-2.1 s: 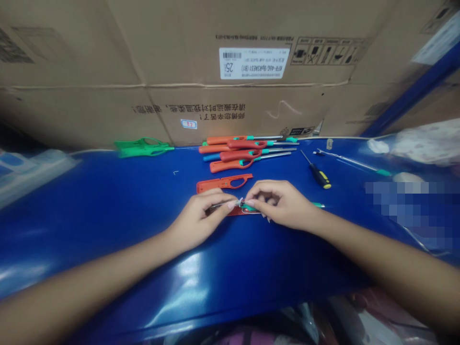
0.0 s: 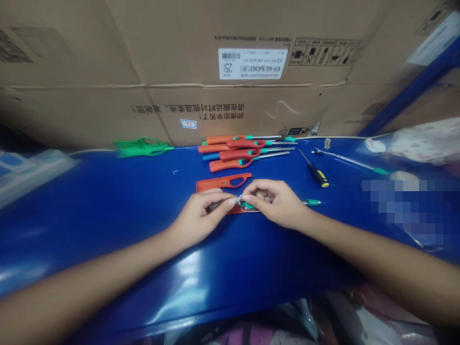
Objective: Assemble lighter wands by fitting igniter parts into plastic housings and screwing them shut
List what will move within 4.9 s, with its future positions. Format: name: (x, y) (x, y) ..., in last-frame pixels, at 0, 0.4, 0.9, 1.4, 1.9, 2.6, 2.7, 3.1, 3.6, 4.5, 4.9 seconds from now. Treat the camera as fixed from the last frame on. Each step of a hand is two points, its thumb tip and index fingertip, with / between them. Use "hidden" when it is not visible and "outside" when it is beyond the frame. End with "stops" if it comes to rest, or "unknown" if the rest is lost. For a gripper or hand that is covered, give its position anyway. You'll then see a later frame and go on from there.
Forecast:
left hand: (236, 203)/(240, 206) (238, 206)/(241, 210) (237, 205)/(241, 208) (234, 208)/(233, 207) (234, 211)/(237, 208) (233, 211)/(236, 206) (233, 211)/(234, 207) (232, 211)/(233, 209) (232, 211)/(232, 210) (232, 211)/(233, 210) (219, 190)/(221, 182)
right hand: (242, 199)/(244, 202) (244, 201)/(246, 206) (246, 200)/(246, 205) (248, 209)/(244, 200) (256, 218)/(238, 206) (261, 203)/(246, 193) (262, 202)/(255, 198) (262, 206)/(262, 208) (262, 210)/(264, 212) (265, 205)/(263, 211) (267, 204)/(264, 210)

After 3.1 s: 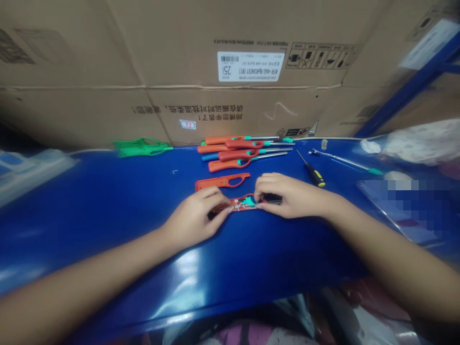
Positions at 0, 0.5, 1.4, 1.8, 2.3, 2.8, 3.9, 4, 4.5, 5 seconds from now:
orange lighter housing cover half: (222, 181) (222, 181) (222, 181) (223, 181) (234, 181) (238, 194) (240, 201) stops
left hand: (230, 210)/(231, 208) (230, 209)/(231, 208) (231, 210)/(231, 209) (217, 190)/(219, 182) (220, 190)/(223, 176) (226, 194)/(229, 185) (233, 209)/(232, 198) (233, 209)/(232, 198) stops
right hand: (260, 205)/(260, 206) (260, 209)/(261, 211) (262, 204)/(261, 210) (264, 203)/(261, 209) (257, 191)/(245, 171) (254, 204)/(245, 189) (256, 212)/(251, 202) (256, 212)/(251, 202) (256, 211)/(250, 198) (255, 209)/(250, 197)

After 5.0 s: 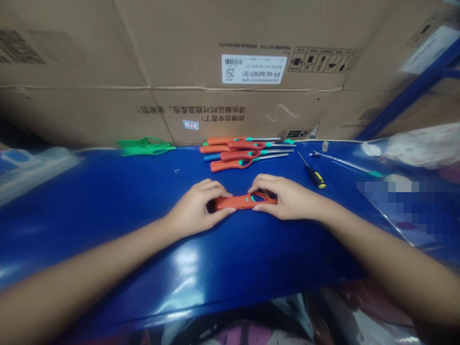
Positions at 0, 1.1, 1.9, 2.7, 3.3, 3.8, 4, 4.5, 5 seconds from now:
orange lighter housing with metal wand: (243, 208) (242, 204) (241, 196) (240, 203) (243, 201) (241, 210) (242, 207) (240, 205) (239, 204)
orange lighter housing cover half: (242, 201) (241, 198) (240, 192) (239, 197) (240, 187) (237, 198) (233, 180) (229, 183) (228, 175)
left hand: (234, 210)/(232, 201) (230, 209)/(231, 200) (230, 204)/(230, 199) (231, 207)/(232, 197) (234, 204)/(232, 194) (233, 201)/(234, 203) (223, 187)/(224, 197) (223, 188)/(224, 194) (226, 187)/(220, 191)
right hand: (256, 209)/(251, 197) (258, 203)/(249, 195) (257, 195)/(250, 185) (254, 200)/(258, 200) (265, 177)/(263, 180) (258, 187)/(256, 186) (254, 198)/(250, 159) (258, 201)/(247, 166) (254, 204)/(250, 203)

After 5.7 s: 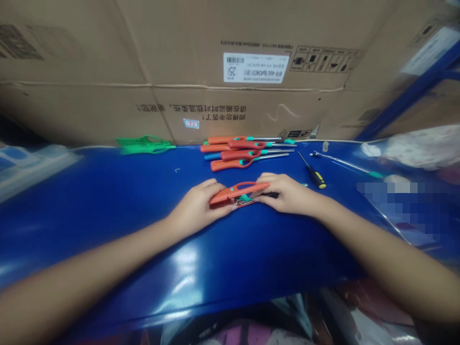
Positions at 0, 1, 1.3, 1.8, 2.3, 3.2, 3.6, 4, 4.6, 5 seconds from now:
orange lighter housing with metal wand: (243, 202) (243, 203) (240, 204) (241, 204) (240, 203) (240, 194) (239, 192) (240, 194) (240, 194) (239, 201)
right hand: (254, 199)/(249, 201) (260, 198)/(261, 194) (261, 200)/(262, 195) (261, 197)/(263, 196) (262, 198)/(264, 196) (260, 191)/(259, 190) (271, 185)/(267, 188) (272, 186)/(270, 188) (272, 188)/(270, 189) (264, 199)/(263, 197)

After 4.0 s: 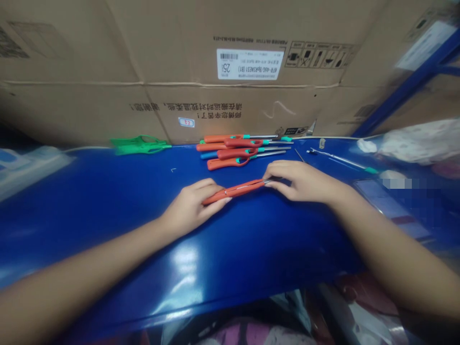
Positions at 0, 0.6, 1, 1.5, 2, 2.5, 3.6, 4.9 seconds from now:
orange lighter housing with metal wand: (236, 193) (236, 193) (236, 200) (235, 199) (233, 201) (235, 200) stops
orange lighter housing cover half: (235, 189) (235, 189) (233, 196) (235, 187) (214, 174) (209, 181) stops
left hand: (228, 201)/(227, 198) (227, 201)/(229, 191) (230, 205)/(232, 192) (233, 205)/(231, 190) (214, 183)/(219, 169) (232, 207)/(238, 195) (230, 211)/(238, 208) (231, 212)/(243, 209)
right hand: (268, 184)/(267, 186) (268, 186)/(266, 187) (261, 197)/(260, 195) (261, 181)/(258, 183) (259, 191)/(262, 194) (256, 196)/(259, 198) (248, 207)/(246, 206) (252, 207)/(249, 209)

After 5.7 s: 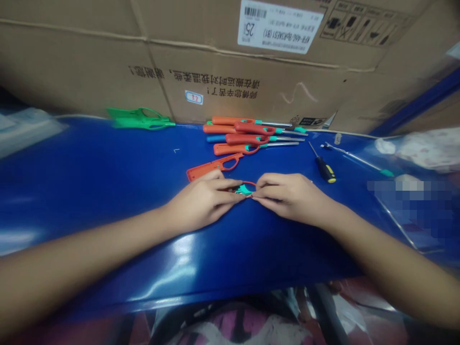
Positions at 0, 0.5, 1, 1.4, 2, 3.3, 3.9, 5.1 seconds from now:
orange lighter housing cover half: (214, 166) (214, 166) (214, 166) (217, 165) (236, 181) (245, 178) (237, 192) (243, 189)
left hand: (237, 202)/(250, 199) (239, 202)/(250, 198) (239, 202)/(250, 198) (222, 174)/(221, 161) (237, 176)/(242, 174) (234, 198)/(233, 172) (223, 204)/(222, 198) (234, 201)/(232, 190)
right hand: (258, 197)/(255, 201) (258, 196)/(255, 199) (257, 195)/(255, 199) (274, 167)/(271, 171) (260, 188)/(251, 164) (261, 184)/(256, 169) (249, 199)/(243, 186) (255, 195)/(249, 181)

